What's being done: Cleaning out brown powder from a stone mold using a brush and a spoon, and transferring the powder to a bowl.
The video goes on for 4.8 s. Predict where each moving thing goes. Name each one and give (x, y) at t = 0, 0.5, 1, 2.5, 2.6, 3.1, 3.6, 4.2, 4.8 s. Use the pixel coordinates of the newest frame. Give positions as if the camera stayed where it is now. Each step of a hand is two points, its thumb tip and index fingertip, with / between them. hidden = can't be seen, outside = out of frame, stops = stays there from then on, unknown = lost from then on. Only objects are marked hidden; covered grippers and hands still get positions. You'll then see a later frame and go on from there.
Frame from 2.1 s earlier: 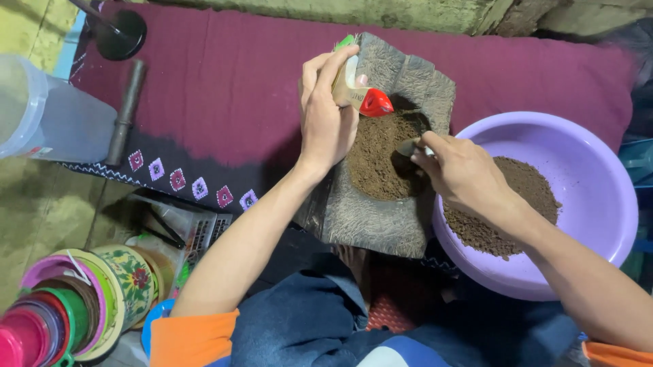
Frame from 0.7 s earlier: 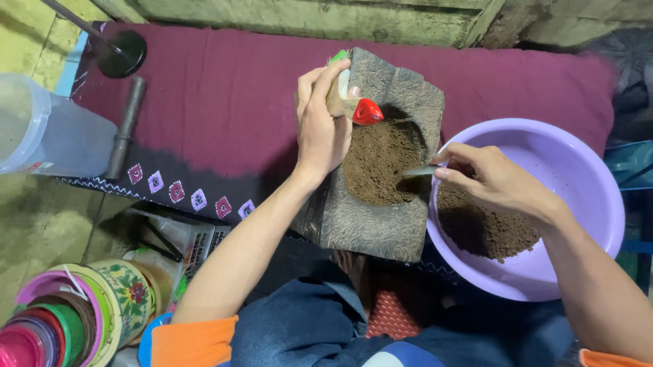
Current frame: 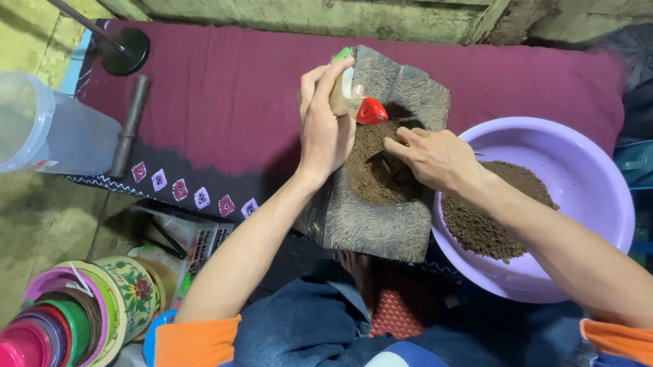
metal spoon: (393, 155) (384, 154) (400, 176) (430, 138) (437, 132) (425, 142) (408, 129) (400, 140) (401, 129)
right hand: (412, 152)/(396, 140) (396, 153)/(385, 135) (423, 170)/(405, 159) (401, 178)/(390, 171) (409, 170)/(395, 164) (390, 183)/(377, 178) (388, 146)/(372, 132) (380, 161)/(373, 152) (371, 141)/(369, 132)

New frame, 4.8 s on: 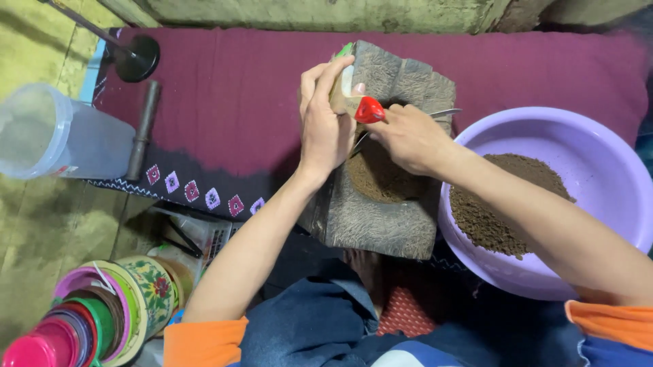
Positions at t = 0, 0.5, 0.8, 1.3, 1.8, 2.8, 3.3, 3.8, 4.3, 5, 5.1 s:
metal spoon: (403, 122) (436, 134) (400, 119) (378, 146) (385, 154) (444, 154) (433, 150) (431, 159) (448, 150) (453, 144) (456, 146)
left hand: (362, 87)/(353, 62) (363, 95)/(353, 62) (376, 99)/(360, 61) (361, 94)/(348, 69) (368, 93)/(353, 66) (373, 93)/(348, 50) (376, 93)/(354, 55) (382, 101)/(361, 62) stops
right hand: (373, 135)/(371, 126) (415, 138)/(418, 134) (403, 123)/(405, 116) (395, 140)/(388, 135) (407, 143)/(398, 137) (423, 140)/(415, 141) (438, 155)/(437, 140) (429, 159)/(430, 149) (453, 152)/(452, 146) (459, 148)/(456, 146) (463, 145)/(455, 145)

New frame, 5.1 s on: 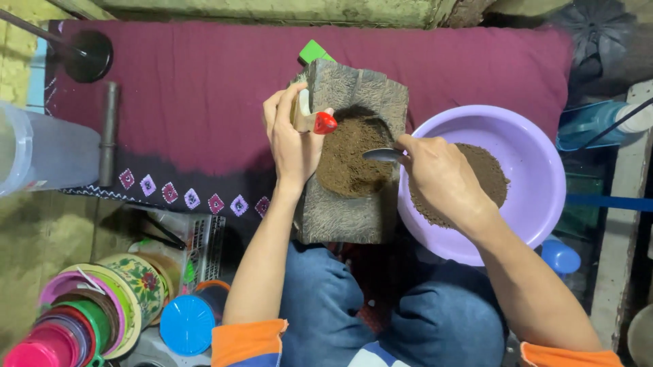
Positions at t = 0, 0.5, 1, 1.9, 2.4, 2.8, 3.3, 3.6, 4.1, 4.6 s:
wooden paintbrush with red-tipped handle: (304, 113) (311, 120) (304, 129) (303, 133) (303, 130) stops
metal spoon: (400, 156) (411, 160) (404, 153) (400, 143) (389, 116) (396, 116) (397, 118) (400, 122) (388, 135) (394, 135)
left hand: (331, 113)/(305, 85) (324, 126)/(308, 88) (324, 130)/(307, 96) (324, 136)/(307, 101) (323, 134)/(306, 97) (323, 133)/(305, 97) (324, 132)/(306, 96) stops
right hand: (405, 156)/(399, 155) (422, 163)/(416, 157) (411, 151)/(406, 149) (424, 142)/(410, 137) (400, 108)/(396, 104) (404, 104)/(403, 108) (406, 104)/(404, 108) (407, 111)/(407, 115) (393, 126)/(396, 130) (398, 127)/(400, 133)

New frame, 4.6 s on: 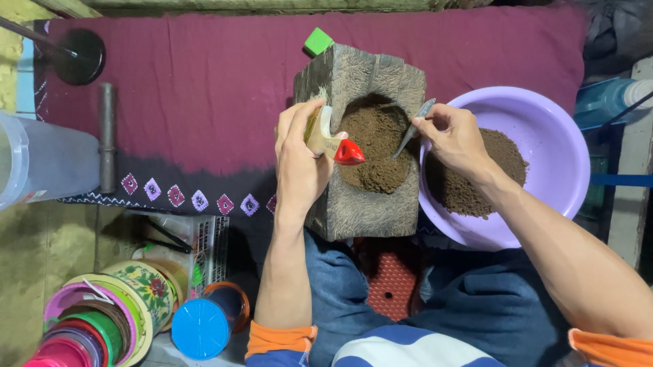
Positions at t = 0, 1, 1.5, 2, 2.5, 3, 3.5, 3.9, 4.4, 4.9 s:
wooden paintbrush with red-tipped handle: (323, 134) (319, 142) (366, 171) (392, 182) (407, 203) (397, 170) (373, 161) (319, 137) stops
metal spoon: (410, 133) (460, 130) (531, 149) (555, 166) (548, 141) (500, 146) (487, 140) (420, 115) (402, 126) (405, 142)
left hand: (347, 134)/(323, 98) (332, 130)/(323, 105) (375, 157)/(376, 125) (412, 186)/(414, 157) (413, 222)/(407, 210) (413, 183)/(416, 157) (395, 164)/(391, 138) (344, 126)/(333, 102) (344, 128)/(337, 104) (341, 130)/(336, 108)
right hand: (415, 124)/(416, 130) (484, 113)/(481, 116) (554, 143)/(552, 141) (554, 164)/(555, 158) (552, 128)/(559, 131) (517, 139)/(522, 132) (505, 132)/(507, 127) (434, 109)/(431, 106) (404, 107)/(408, 109) (411, 131)/(411, 134)

